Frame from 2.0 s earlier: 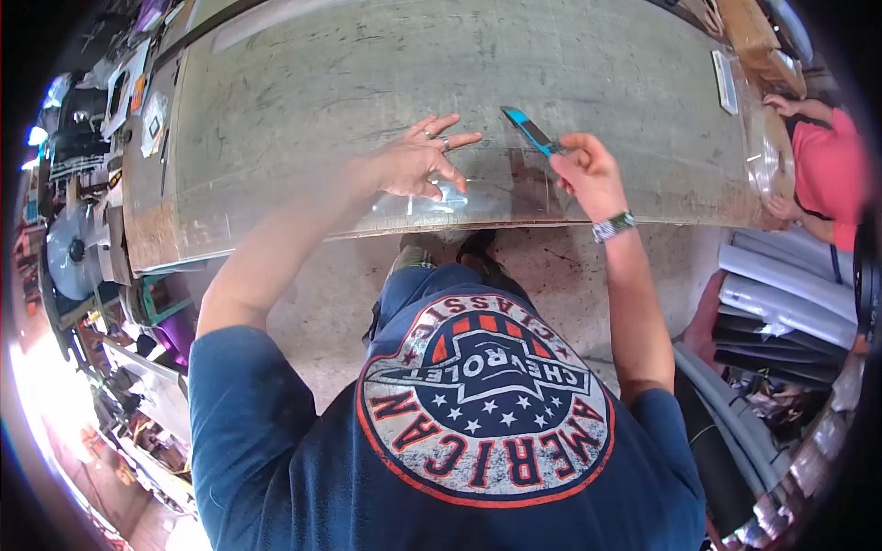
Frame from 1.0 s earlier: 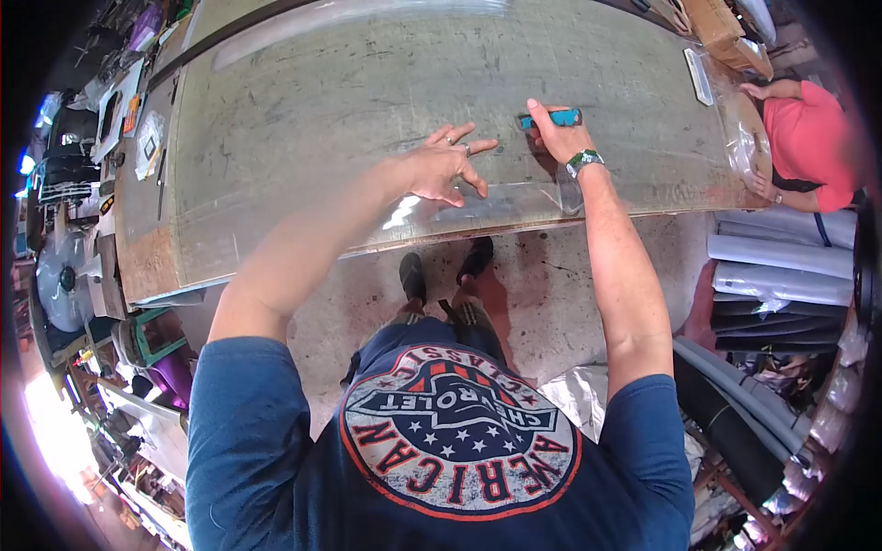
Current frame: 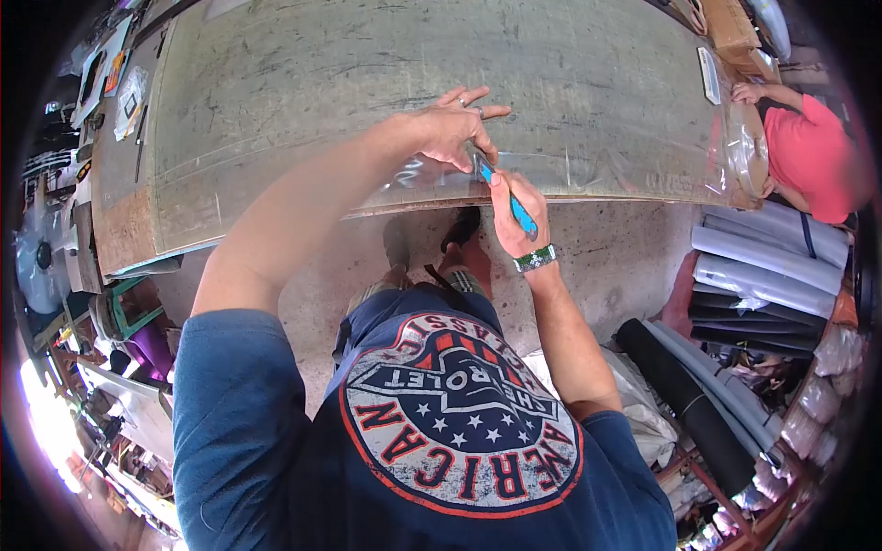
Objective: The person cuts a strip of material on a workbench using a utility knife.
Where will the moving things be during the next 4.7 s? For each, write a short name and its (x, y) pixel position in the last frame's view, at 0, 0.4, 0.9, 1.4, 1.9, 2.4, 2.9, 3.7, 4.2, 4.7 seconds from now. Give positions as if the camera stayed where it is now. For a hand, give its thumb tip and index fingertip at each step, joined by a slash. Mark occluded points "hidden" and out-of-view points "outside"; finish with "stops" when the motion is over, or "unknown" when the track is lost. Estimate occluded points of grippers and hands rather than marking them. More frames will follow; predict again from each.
blue utility knife: (506, 197) (501, 194) (509, 232) (524, 147) (522, 139) stops
clear plastic strip: (317, 190) (317, 190) (317, 190) (318, 170) (336, 172) (360, 90) outside outside outside outside
left hand: (458, 170)/(491, 162) (459, 170)/(491, 162) (454, 169)/(491, 161) (447, 138)/(459, 110) (421, 139)/(412, 129) (319, 114)/(316, 110) (204, 12)/(199, 21) (214, 4)/(210, 7) (182, 22)/(186, 23) outside
right hand: (499, 179)/(495, 175) (494, 175)/(492, 173) (491, 218)/(497, 223) (515, 145)/(520, 112) (509, 129)/(515, 91) (431, 15)/(431, 15) outside outside outside (323, 39)/(310, 9)

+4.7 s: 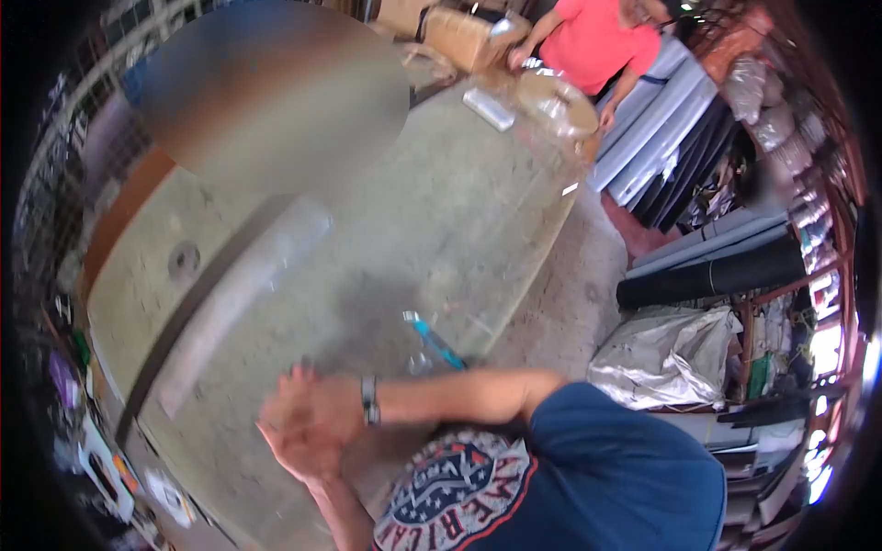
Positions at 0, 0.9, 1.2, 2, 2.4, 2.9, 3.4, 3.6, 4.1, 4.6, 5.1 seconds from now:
blue utility knife: (436, 342) (429, 343) (427, 346) (347, 317) (364, 300) stops
clear plastic strip: (475, 331) (519, 286) (506, 296) (473, 424) (368, 532) outside (321, 549) (320, 550) (318, 544) (355, 510) (371, 496)
left hand: (260, 419)/(283, 379) (419, 368)/(413, 368) (418, 372)/(414, 374) (386, 472)/(388, 474) (325, 531)/(327, 531) outside outside stops
right hand: (307, 434)/(277, 421) (440, 350)/(443, 335) (426, 349)/(434, 336) (349, 344)/(339, 329) (394, 465)/(389, 460) (375, 460)/(379, 456) (382, 442)/(386, 439) (381, 444)/(386, 440) (394, 441)/(392, 437) (436, 397)/(439, 388) (443, 381)/(448, 370)

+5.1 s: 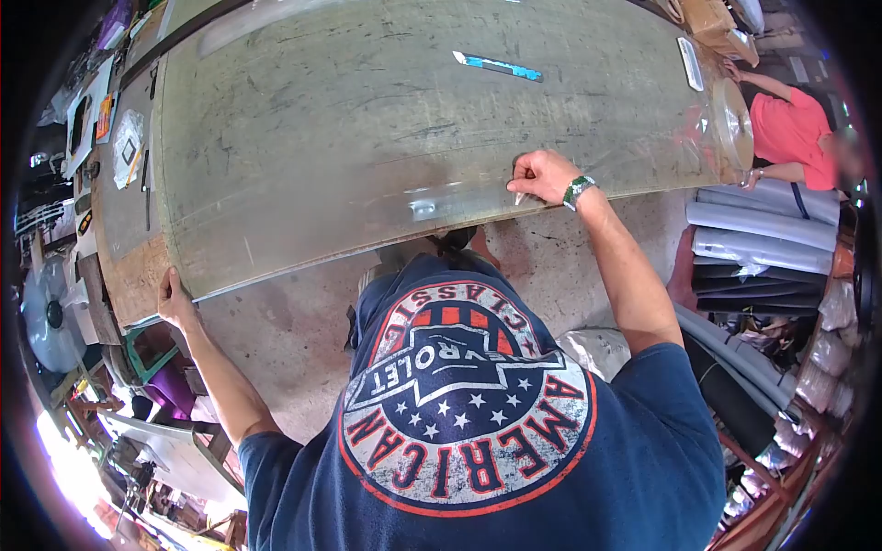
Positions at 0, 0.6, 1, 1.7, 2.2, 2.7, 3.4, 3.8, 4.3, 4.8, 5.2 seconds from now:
blue utility knife: (498, 66) (498, 66) (498, 66) (498, 66) (498, 66) (498, 66) (498, 66) (498, 66) (503, 67) (586, 110) (601, 153)
clear plastic strip: (345, 229) (347, 221) (347, 222) (365, 213) (360, 211) (364, 216) (360, 214) (359, 218) (351, 225) stops
left hand: (172, 270)/(172, 269) (171, 269)/(171, 268) (171, 269)/(172, 269) (438, 184)/(448, 149) (493, 196)/(515, 183) (492, 198)/(511, 183) stops
right hand: (510, 188)/(521, 183) (513, 187)/(527, 181) (513, 187)/(529, 180) (513, 189)/(531, 176) (515, 193)/(528, 162) (517, 192)/(531, 167) (518, 190)/(538, 168) (533, 180)/(554, 162) (527, 83)/(534, 76) (605, 89)/(609, 92) (583, 133)/(571, 152)

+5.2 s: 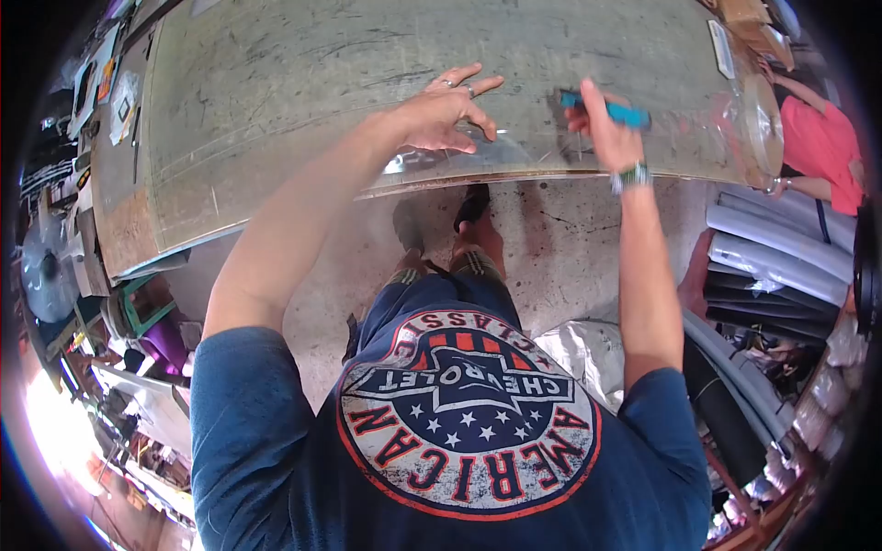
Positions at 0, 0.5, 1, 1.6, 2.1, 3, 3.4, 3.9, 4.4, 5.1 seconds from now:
blue utility knife: (605, 110) (514, 184) (514, 180) (509, 170) (597, 222) (534, 118) stops
clear plastic strip: (317, 179) (317, 179) (317, 179) (317, 179) (317, 179) (317, 166) (335, 113) outside outside outside
right hand: (582, 83)/(570, 108) (503, 164)/(498, 159) (502, 158)/(496, 153) (493, 146)/(491, 148) (573, 197)/(574, 174) (493, 124)/(494, 84) (399, 47)/(400, 53) outside outside outside

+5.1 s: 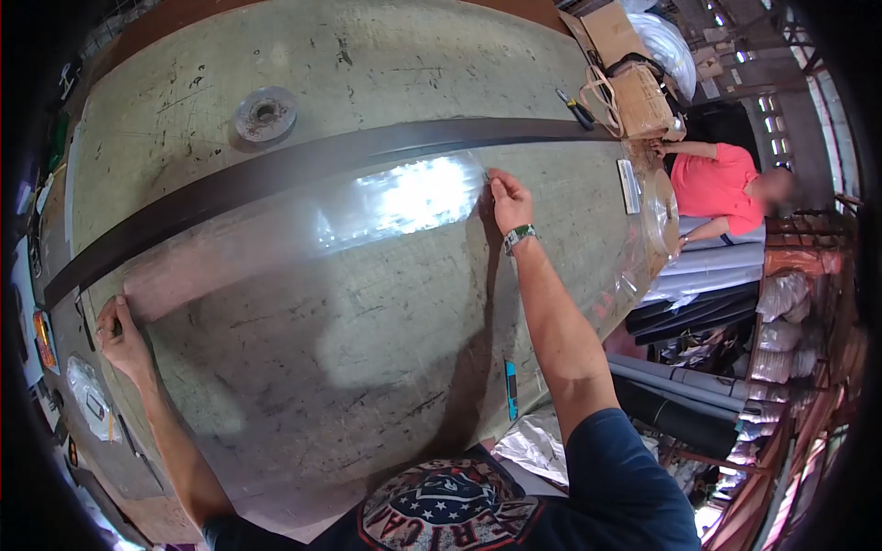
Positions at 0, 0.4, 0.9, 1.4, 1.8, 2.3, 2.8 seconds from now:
blue utility knife: (511, 388) (511, 388) (515, 384) (525, 383) (488, 318) (496, 315) (496, 315)
clear plastic strip: (310, 231) (301, 201) stops
clear plastic strip: (576, 351) (576, 351) (576, 351) (578, 355) (553, 373) (527, 435) (333, 486)
left hand: (120, 300)/(118, 296) (179, 402)/(185, 399) (503, 408)/(500, 393) (496, 408)/(495, 406) (437, 480)/(432, 487) (397, 542)/(391, 505) (286, 529)/(281, 523)
right hand: (494, 181)/(491, 172) (572, 277)/(568, 273) (518, 406)/(528, 393) (535, 396)/(535, 387) (504, 326)/(504, 313) (430, 507)/(426, 505) (369, 502)/(370, 496)

